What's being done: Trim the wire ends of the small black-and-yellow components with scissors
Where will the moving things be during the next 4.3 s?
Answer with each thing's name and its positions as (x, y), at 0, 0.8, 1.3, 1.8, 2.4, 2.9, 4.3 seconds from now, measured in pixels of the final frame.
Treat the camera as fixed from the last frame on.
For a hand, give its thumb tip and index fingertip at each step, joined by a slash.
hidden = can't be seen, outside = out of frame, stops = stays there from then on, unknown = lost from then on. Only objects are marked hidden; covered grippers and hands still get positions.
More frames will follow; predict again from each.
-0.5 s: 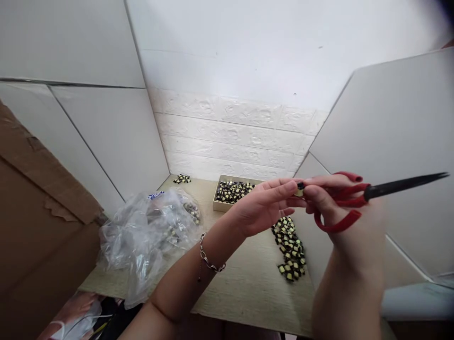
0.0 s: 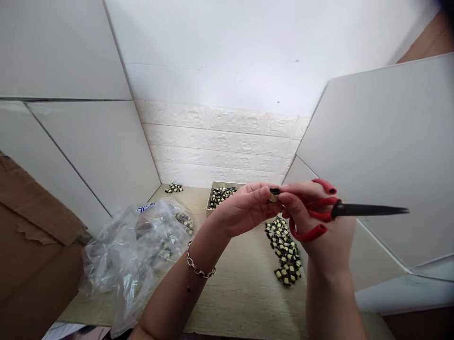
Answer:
red-handled scissors: (336, 209) (308, 206) (312, 205) (344, 211) (338, 207) (319, 204) (316, 197)
small black-and-yellow component: (274, 195) (273, 188) (271, 190) (275, 195) (275, 194) (275, 189) (268, 184)
left hand: (270, 188)/(284, 197) (271, 187)/(271, 192) (270, 186)/(272, 196) (271, 184)/(284, 200) (270, 183)/(284, 196) (273, 182)/(279, 190) (278, 191)/(271, 179)

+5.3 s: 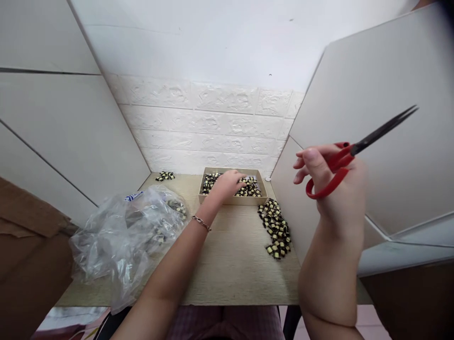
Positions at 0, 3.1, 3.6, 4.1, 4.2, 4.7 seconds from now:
red-handled scissors: (353, 151) hidden hidden hidden (313, 156) (286, 169)
left hand: (246, 184)/(247, 178) (230, 149)/(237, 153) (235, 147)/(242, 151) (237, 148)/(244, 154) (236, 149)/(243, 155) (236, 153)/(243, 160)

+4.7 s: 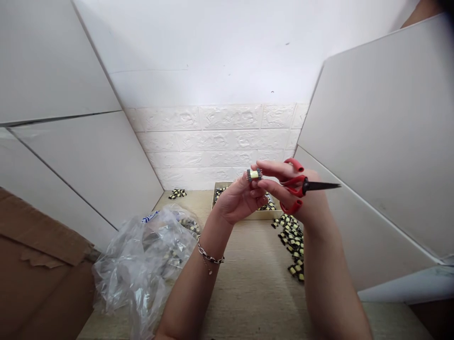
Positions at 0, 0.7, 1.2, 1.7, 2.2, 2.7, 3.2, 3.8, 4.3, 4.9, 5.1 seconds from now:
red-handled scissors: (304, 186) (312, 195) (322, 187) (280, 170) (286, 171) (295, 173) (296, 171) (300, 171) (304, 170) stops
small black-and-yellow component: (254, 174) (267, 162) (259, 169) (254, 182) (251, 179) (257, 179) (261, 181) (265, 181) (267, 184) stops
left hand: (250, 172)/(257, 178) (261, 176)/(260, 157) (253, 179)/(250, 154) (248, 188)/(252, 169) (250, 186)/(253, 172) (258, 188)/(261, 172) (262, 190)/(265, 175) (266, 190)/(269, 177) (270, 193)/(271, 178) (270, 193)/(272, 180) (271, 194)/(274, 181)
right hand: (260, 182)/(255, 165) (266, 174)/(273, 161) (261, 178)/(261, 166) (259, 174)/(259, 193) (258, 170)/(261, 191) (257, 179)/(266, 199) (259, 183)/(269, 198) (264, 183)/(276, 196) (269, 181)/(280, 197) (271, 180)/(284, 198) (271, 181)/(283, 200)

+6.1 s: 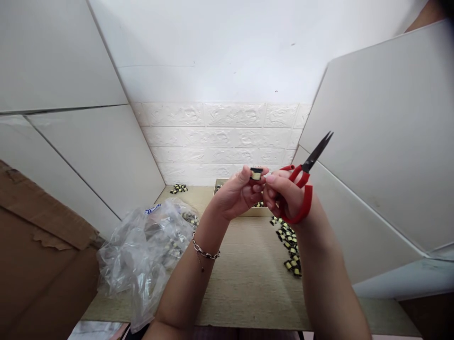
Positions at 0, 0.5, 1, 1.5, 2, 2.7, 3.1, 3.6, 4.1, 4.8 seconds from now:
red-handled scissors: (304, 170) (302, 170) (298, 169) (295, 168) (297, 168) (327, 169) (325, 174) (315, 182) (316, 165) (291, 166)
small black-and-yellow component: (256, 175) (264, 175) (265, 175) (265, 175) (266, 175) (265, 175) (265, 176) (267, 179) (271, 165) (265, 171)
left hand: (246, 166)/(265, 172) (263, 175)/(271, 172) (265, 180)/(268, 173) (266, 182)/(268, 173) (268, 180)/(274, 177) (256, 165)/(272, 173) (256, 167)/(272, 175) (258, 170)/(275, 181) (247, 161)/(268, 166) (269, 179)/(272, 159)
right hand: (264, 176)/(273, 197) (264, 174)/(272, 194) (264, 176)/(272, 195) (263, 177)/(271, 193) (265, 176)/(273, 195) (281, 177)/(294, 201) (270, 185)/(272, 169) (267, 186)/(265, 172) (274, 165)/(268, 166) (269, 164)/(277, 196)

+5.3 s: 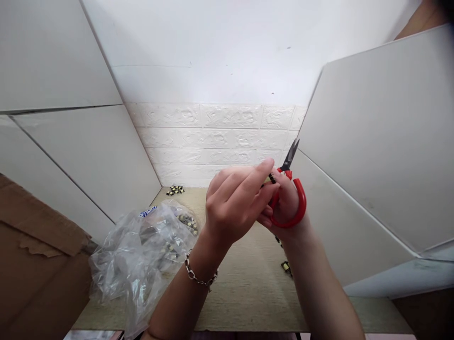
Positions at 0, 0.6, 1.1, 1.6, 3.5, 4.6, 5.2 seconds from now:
red-handled scissors: (285, 172) (272, 179) (321, 172) (330, 179) hidden hidden hidden
small black-and-yellow component: (270, 178) (260, 177) (251, 173) (262, 179) hidden hidden hidden
left hand: (271, 187)/(282, 163) (267, 185)/(270, 172) (241, 163)/(258, 167) (252, 169)/(275, 175) (272, 218)/(273, 223) (273, 223)/(271, 228) (274, 225)/(268, 228)
right hand: (269, 168)/(271, 206) (266, 168)/(259, 208) (282, 178)/(280, 206) (284, 185)/(281, 215) unknown

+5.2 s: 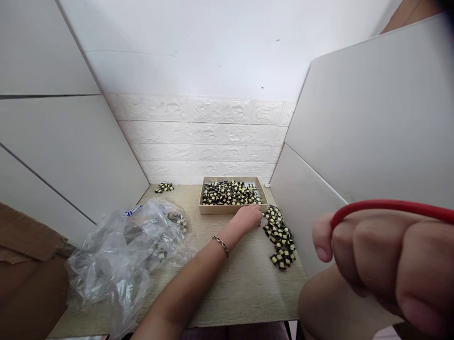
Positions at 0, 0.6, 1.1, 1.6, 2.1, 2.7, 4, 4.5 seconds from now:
red-handled scissors: hidden (424, 219) (280, 181) (292, 194) (307, 204) (300, 207) (308, 203) (303, 204)
small black-and-yellow component: hidden (264, 194) (237, 172) (243, 177) (252, 174) (252, 170) (243, 190) (243, 186)
left hand: (263, 220)/(257, 223) (262, 196)/(264, 195) (231, 171)/(242, 173) (236, 175)/(255, 181) (246, 183)/(255, 173) (245, 170)/(255, 176) (236, 184)/(248, 194) (240, 181)/(260, 191)

